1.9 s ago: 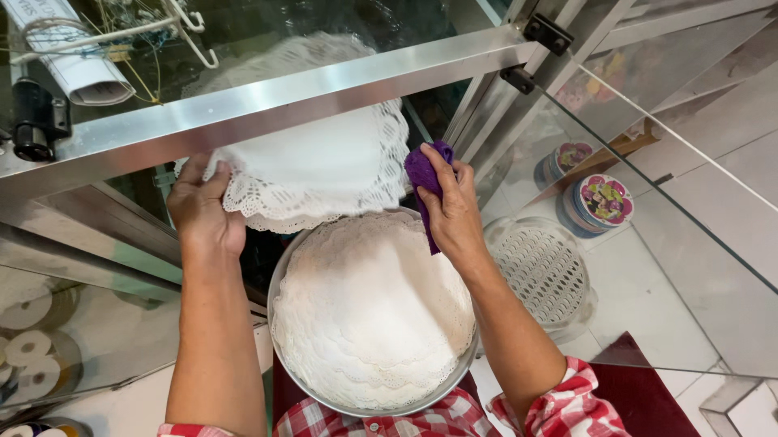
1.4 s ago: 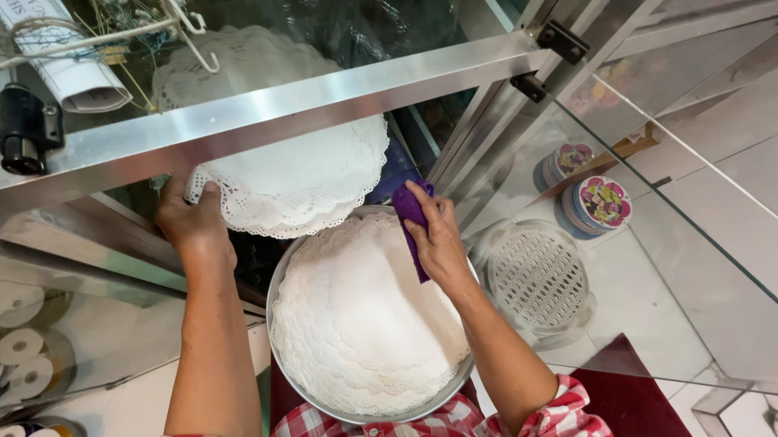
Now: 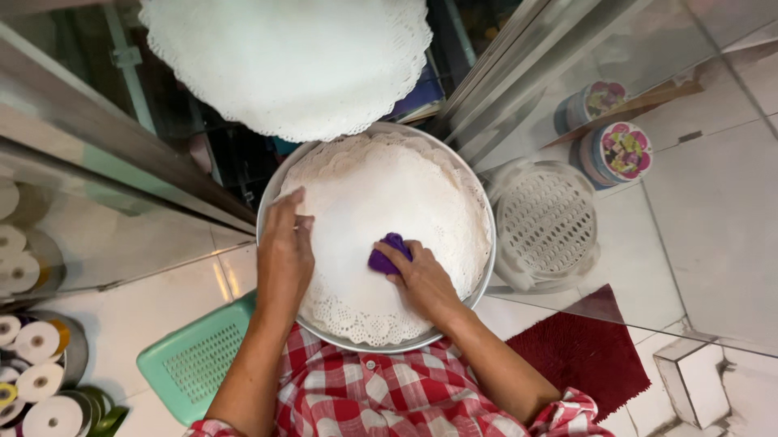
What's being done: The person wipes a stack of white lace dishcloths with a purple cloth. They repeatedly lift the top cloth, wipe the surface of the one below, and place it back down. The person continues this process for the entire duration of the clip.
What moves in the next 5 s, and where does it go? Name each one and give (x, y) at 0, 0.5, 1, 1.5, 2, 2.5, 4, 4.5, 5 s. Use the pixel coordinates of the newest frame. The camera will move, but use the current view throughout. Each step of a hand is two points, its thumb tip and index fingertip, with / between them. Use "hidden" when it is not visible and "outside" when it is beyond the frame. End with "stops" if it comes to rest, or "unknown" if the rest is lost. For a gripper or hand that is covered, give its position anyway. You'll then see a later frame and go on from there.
purple cloth: (388, 255) (400, 244) (405, 237) (387, 207) (381, 195) (383, 169) (349, 216) (408, 168) (356, 244)
white lace doily: (367, 261) (373, 252) (381, 244) (390, 236) (388, 239) (388, 233) (382, 234) (382, 230) (382, 227)
left hand: (305, 219)/(303, 190) (311, 238)/(304, 213) (320, 247)/(316, 210) (330, 241)/(321, 218) (323, 243)/(318, 229) stops
right hand: (388, 277)/(378, 244) (398, 262)/(393, 229) (401, 255)/(399, 222) (382, 230)/(379, 192) (379, 214)/(373, 186) (381, 192)/(377, 161) (352, 236)/(339, 209) (405, 184)/(404, 156) (359, 268)/(346, 239)

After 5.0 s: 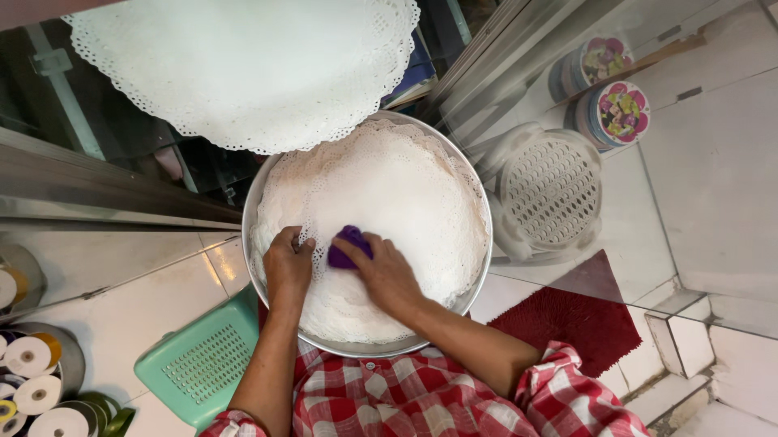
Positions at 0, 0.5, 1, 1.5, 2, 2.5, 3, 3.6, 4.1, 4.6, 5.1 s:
purple cloth: (348, 248) (425, 182) (361, 276) (432, 204) (335, 265) (387, 176) (316, 215) (371, 158) (368, 205) (422, 206) (424, 206)
white lace doily: (374, 225) (376, 224) (375, 226) (376, 226) (376, 225) (376, 226) (376, 230) (374, 229) (378, 232) (379, 237) (386, 245)
right hand: (353, 273)/(336, 243) (420, 199)/(421, 168) (374, 295)/(349, 272) (432, 224)/(428, 194) (349, 284)/(326, 260) (386, 194)/(380, 169) (321, 234)/(304, 206) (370, 177)/(363, 153) (374, 224)/(358, 194) (422, 226)/(415, 199) (422, 222)/(421, 189)

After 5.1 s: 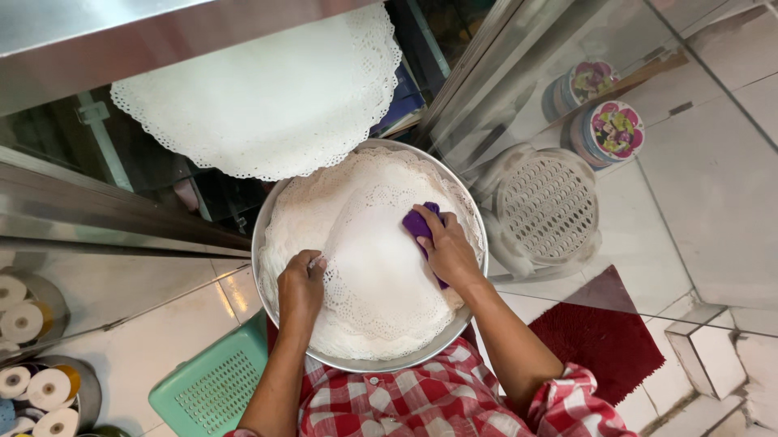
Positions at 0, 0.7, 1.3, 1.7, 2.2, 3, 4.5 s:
purple cloth: (421, 222) (447, 153) (425, 143) (372, 165) (388, 160) (404, 212) (406, 211)
white lace doily: (387, 261) (380, 191) (251, 48) (254, 56) (248, 70) stops
left hand: (320, 261)/(320, 255) (287, 204)/(286, 192) (173, 137)/(151, 127) (181, 156)/(142, 139) (262, 176)/(248, 153) (288, 236)/(286, 214) (309, 252)/(300, 223)
right hand: (420, 237)/(417, 207) (443, 181)/(443, 126) (416, 173)/(423, 117) (370, 188)/(364, 138) (386, 183)/(385, 134) (404, 228)/(400, 198) (405, 226)/(403, 197)

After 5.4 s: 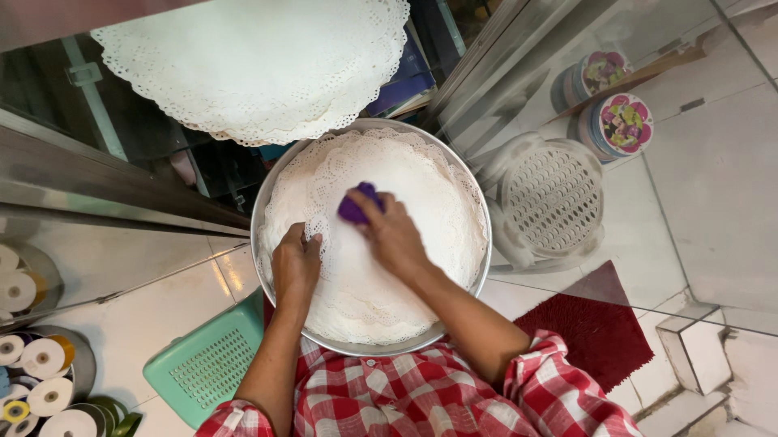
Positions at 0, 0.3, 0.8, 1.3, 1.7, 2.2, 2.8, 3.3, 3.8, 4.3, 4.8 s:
purple cloth: (359, 204) (353, 213) (399, 161) (327, 185) (386, 153) (340, 229) (404, 162) (352, 246) (415, 175) (347, 275) (423, 217)
right hand: (358, 228)/(349, 193) (357, 233)/(341, 205) (395, 179)/(392, 151) (332, 206)/(314, 180) (388, 168)/(379, 143) (345, 248)/(329, 222) (401, 179)/(399, 151) (362, 266)/(336, 245) (413, 191)/(405, 166) (361, 291)/(333, 274) (422, 236)/(417, 209)

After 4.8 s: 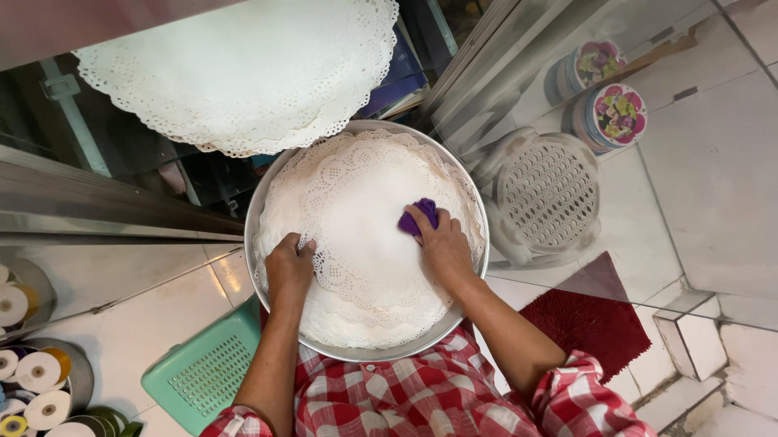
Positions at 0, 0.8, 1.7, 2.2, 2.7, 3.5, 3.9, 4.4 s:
purple cloth: (418, 218) (359, 256) (331, 213) (374, 165) (364, 168) (369, 154) (362, 194) (367, 219)
right hand: (418, 238)/(412, 210) (373, 281)/(344, 257) (333, 235)/(315, 210) (376, 189)/(367, 161) (359, 189)/(354, 161) (372, 174)/(363, 148) (363, 217)/(349, 188) (375, 239)/(355, 213)

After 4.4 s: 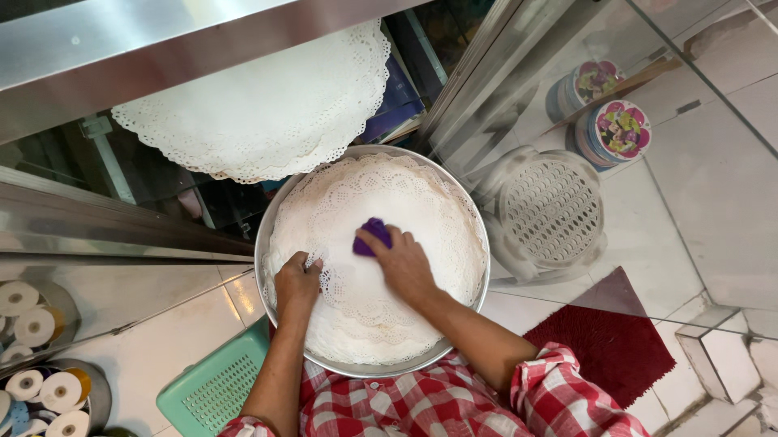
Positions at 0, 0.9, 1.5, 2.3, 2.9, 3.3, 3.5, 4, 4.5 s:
purple cloth: (371, 238) (422, 208) (469, 156) (416, 152) (402, 202) (403, 223) stops
white lace doily: (381, 250) (390, 251) (343, 161) (230, 67) (240, 94) stops
left hand: (315, 264)/(311, 260) (333, 263)/(334, 251) (228, 194)/(229, 182) (173, 161)/(163, 149) (213, 206)/(219, 194) (282, 246)/(280, 230) (288, 256)/(287, 238) (300, 266)/(297, 249) (301, 273)/(296, 255)
right hand: (378, 256)/(358, 232) (420, 221)/(418, 189) (458, 180)/(468, 130) (410, 172)/(411, 128) (399, 218)/(392, 184) (404, 236)/(396, 208) stops

